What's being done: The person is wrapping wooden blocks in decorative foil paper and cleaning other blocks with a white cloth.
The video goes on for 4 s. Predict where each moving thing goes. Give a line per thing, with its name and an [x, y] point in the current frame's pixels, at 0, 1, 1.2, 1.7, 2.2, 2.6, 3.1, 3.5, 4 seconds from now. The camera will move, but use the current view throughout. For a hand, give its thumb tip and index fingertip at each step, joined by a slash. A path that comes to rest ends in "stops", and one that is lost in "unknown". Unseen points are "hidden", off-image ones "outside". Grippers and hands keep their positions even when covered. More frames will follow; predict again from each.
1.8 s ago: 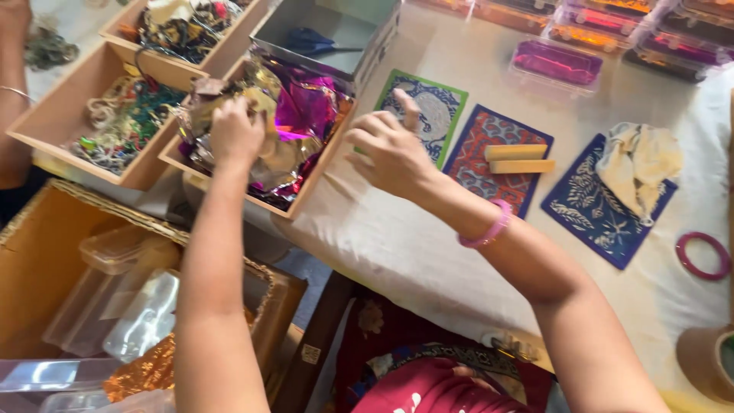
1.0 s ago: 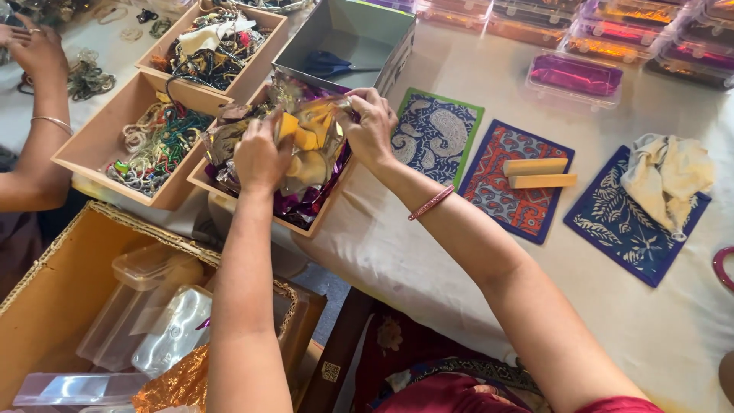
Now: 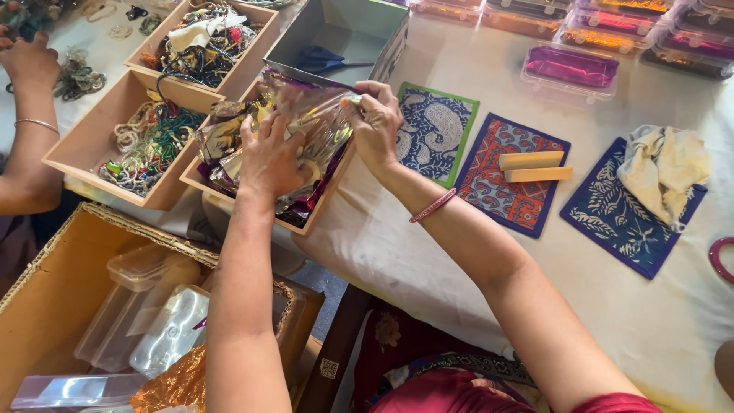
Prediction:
magenta and silver foil sheet: [321, 126] [553, 188] [569, 195] [517, 188] [514, 160] [518, 161] [526, 152] stops
pair of wooden blocks: [534, 168] [534, 168] [534, 168] [559, 156] [581, 146] [541, 154] [536, 165] [533, 158] [527, 166]
left hand: [308, 170]/[302, 139] [512, 173]/[500, 98] [532, 148]/[509, 101] [492, 152]/[483, 113] [481, 147]/[477, 130] [493, 164]/[493, 115] [494, 173]/[506, 147] [515, 176]/[511, 156] [489, 181]/[481, 171]
right hand: [340, 104]/[347, 111] [581, 127]/[571, 131] [580, 131]/[574, 136] [571, 147]/[576, 139] [551, 165]/[567, 145] [529, 165]/[557, 151] [520, 190]/[534, 165] [526, 185]/[526, 173] [515, 187]/[530, 149]

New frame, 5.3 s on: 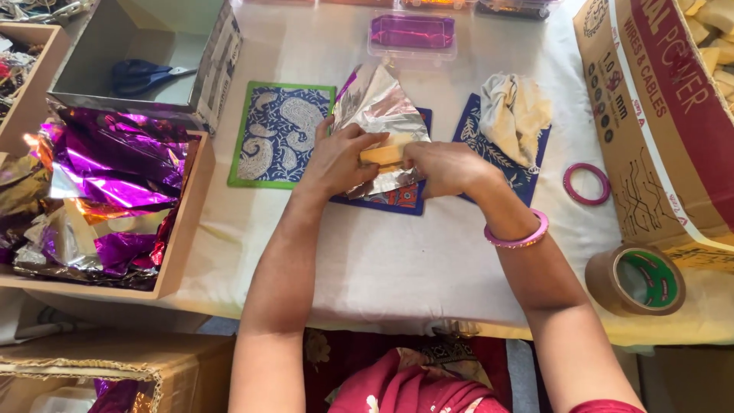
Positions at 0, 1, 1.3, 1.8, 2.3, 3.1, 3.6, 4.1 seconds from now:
left hand: [375, 170]/[384, 138] [378, 173]/[385, 140] [380, 170]/[388, 141] [374, 170]/[386, 141] [396, 193]/[390, 147] [373, 134]/[371, 131] [387, 143]/[382, 130] [377, 174]/[382, 150]
right hand: [423, 197]/[415, 167] [417, 174]/[417, 145] [442, 188]/[425, 157] [428, 160]/[423, 156] [430, 141]/[431, 135] [386, 157]/[381, 138] [392, 163]/[387, 138] [395, 170]/[389, 152]

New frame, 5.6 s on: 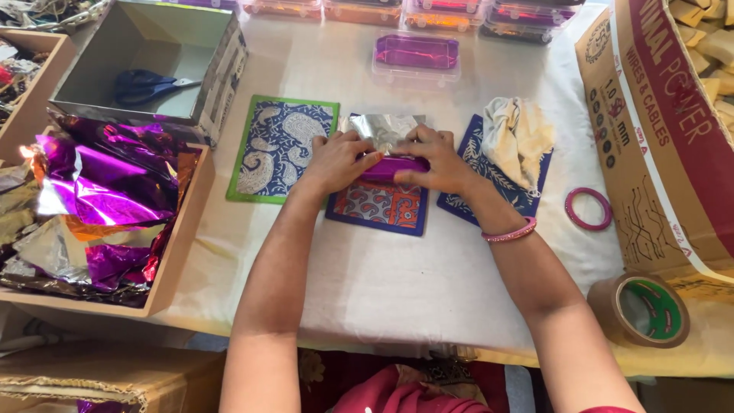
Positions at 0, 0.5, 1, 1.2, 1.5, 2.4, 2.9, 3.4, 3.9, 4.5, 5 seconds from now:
magenta and silver foil sheet: [388, 149] [397, 151] [400, 162] [399, 163] [401, 168] [389, 161] [381, 162] [385, 131] [409, 78] [388, 97] [394, 97]
right hand: [397, 181]/[394, 155] [402, 165]/[404, 153] [407, 140]/[412, 133] [405, 142]/[410, 136] [415, 147]/[415, 149] [403, 155]/[397, 139] [386, 180]/[388, 144] [403, 151]/[404, 116] [419, 102]/[428, 71] [397, 117]/[399, 88] [402, 120]/[409, 89]

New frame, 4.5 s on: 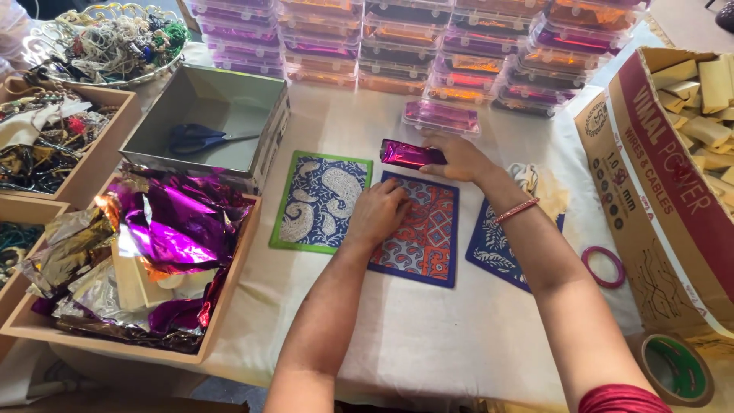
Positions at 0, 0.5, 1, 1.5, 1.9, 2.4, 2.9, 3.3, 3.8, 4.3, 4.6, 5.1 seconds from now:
magenta and silver foil sheet: [413, 155] [420, 154] [490, 147] [484, 148] [496, 140] [482, 69] [448, 144] [443, 146] [445, 145] [448, 150] [444, 151] [442, 155]
clear plastic hinged case: [440, 117] [440, 117] [440, 117] [450, 129] [448, 131] [451, 135] [450, 143] [450, 142] [450, 138] [450, 141] [443, 142] [443, 145]
left hand: [410, 204]/[404, 199] [411, 205]/[405, 199] [402, 166]/[390, 129] [424, 167]/[405, 107] [424, 171]/[401, 101] [428, 171]/[411, 113] [431, 176]/[404, 109] [431, 176]/[409, 106] [448, 160]/[435, 146] [435, 151]/[431, 147] [429, 154]/[416, 126] [429, 156]/[413, 145]
right hand: [421, 172]/[422, 147] [427, 175]/[432, 148] [481, 150]/[490, 148] [475, 153]/[480, 148] [486, 149]/[494, 147] [480, 76]/[487, 72] [463, 158]/[461, 131] [457, 164]/[452, 140] [459, 161]/[454, 145] [461, 152]/[472, 147] [457, 153]/[468, 133] [452, 158]/[462, 141]

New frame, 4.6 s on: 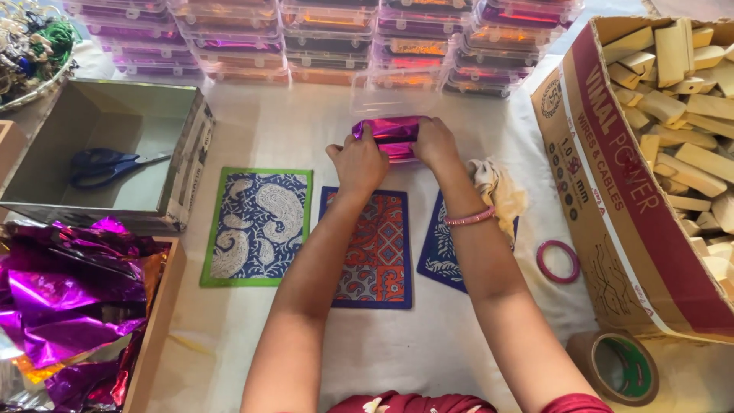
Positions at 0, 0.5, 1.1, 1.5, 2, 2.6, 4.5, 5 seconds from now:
magenta and silver foil sheet: [396, 149] [395, 152] [387, 150] [404, 151] [392, 153] [384, 93] hidden hidden
clear plastic hinged case: [392, 141] [394, 143] [393, 140] [399, 142] [388, 145] [384, 91] hidden hidden
left hand: [380, 153]/[363, 123] [380, 155]/[363, 143] [367, 145]/[359, 141] [372, 130]/[348, 115] [390, 171]/[374, 144] [358, 141]/[312, 117] [369, 155]/[361, 136] [367, 158]/[362, 142]
right hand: [412, 145]/[423, 123] [409, 149]/[418, 128] [403, 142]/[413, 126] [443, 86]/[461, 72] [401, 172]/[412, 144] [399, 129]/[403, 103] unknown

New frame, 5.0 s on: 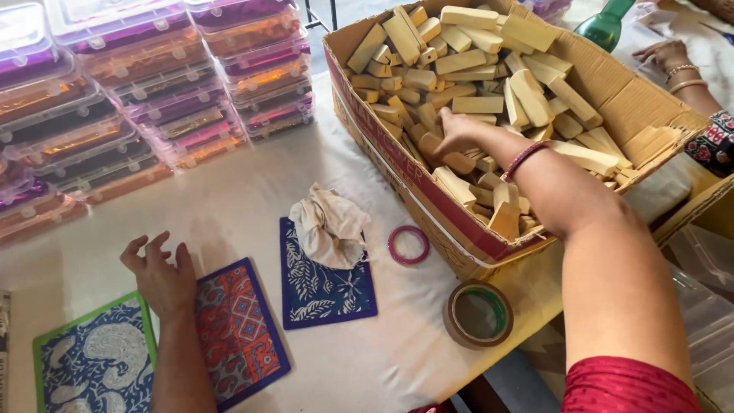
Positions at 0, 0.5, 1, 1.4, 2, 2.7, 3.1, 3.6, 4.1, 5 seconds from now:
white cloth: [329, 225] [329, 225] [329, 225] [329, 225] [295, 210] [160, 268] [187, 274] [198, 261] [203, 263] [210, 264]
pair of wooden blocks: [525, 99] [521, 107] [426, 113] [243, 276] [176, 282] [200, 295] [199, 304] [205, 287] [209, 286] [217, 289]
left hand: [183, 247]/[167, 236] [188, 248]/[175, 239] [192, 248]/[184, 240] [204, 247]/[219, 242] [191, 262]/[158, 258] [174, 272]/[187, 253] [192, 279]/[203, 260] [203, 268]/[212, 254] [208, 271]/[205, 244] [221, 273]/[221, 248]
right hand: [432, 157]/[444, 121] [504, 110]/[529, 59] [439, 146]/[416, 110] [235, 284]/[215, 220] [297, 210]/[298, 194] [163, 273]/[148, 255] [189, 280]/[172, 257] [193, 269]/[185, 247] [199, 265]/[194, 242] [203, 268]/[198, 247]

